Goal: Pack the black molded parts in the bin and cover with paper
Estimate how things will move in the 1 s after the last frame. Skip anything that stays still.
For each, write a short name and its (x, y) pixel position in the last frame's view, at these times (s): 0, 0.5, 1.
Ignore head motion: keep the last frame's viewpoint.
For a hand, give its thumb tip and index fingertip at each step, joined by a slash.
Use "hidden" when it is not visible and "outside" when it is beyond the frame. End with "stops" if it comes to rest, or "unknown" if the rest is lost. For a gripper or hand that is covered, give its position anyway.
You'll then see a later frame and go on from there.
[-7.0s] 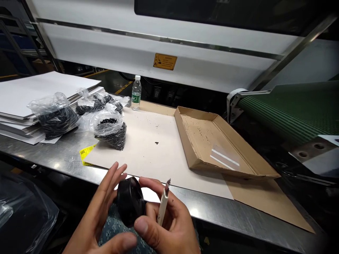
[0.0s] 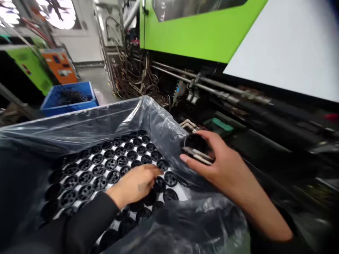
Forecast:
round black molded part: (196, 147) (194, 151) (193, 154)
beige utility knife: (198, 156) (198, 165) (196, 168)
left hand: (152, 179)/(166, 176) (178, 206)/(178, 204) (171, 186)/(176, 185)
right hand: (186, 154)/(194, 133) (183, 160)/(190, 140) (186, 163)/(191, 140)

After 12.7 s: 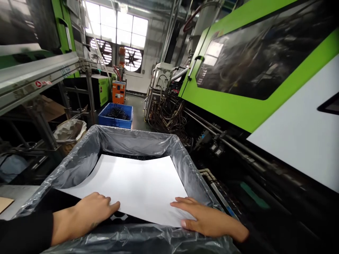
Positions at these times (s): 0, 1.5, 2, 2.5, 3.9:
large white paper sheet: (132, 187) (132, 186) (130, 180) stops
right hand: (184, 225)/(173, 204) (155, 156)/(158, 156) (155, 158)/(155, 153) (156, 161)/(158, 156) (158, 161)/(159, 157)

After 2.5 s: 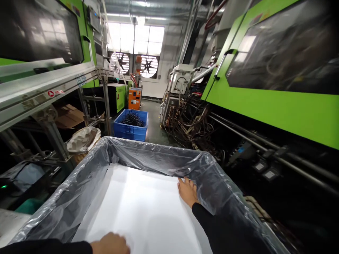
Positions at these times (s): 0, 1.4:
left hand: outside (121, 172)/(120, 166)

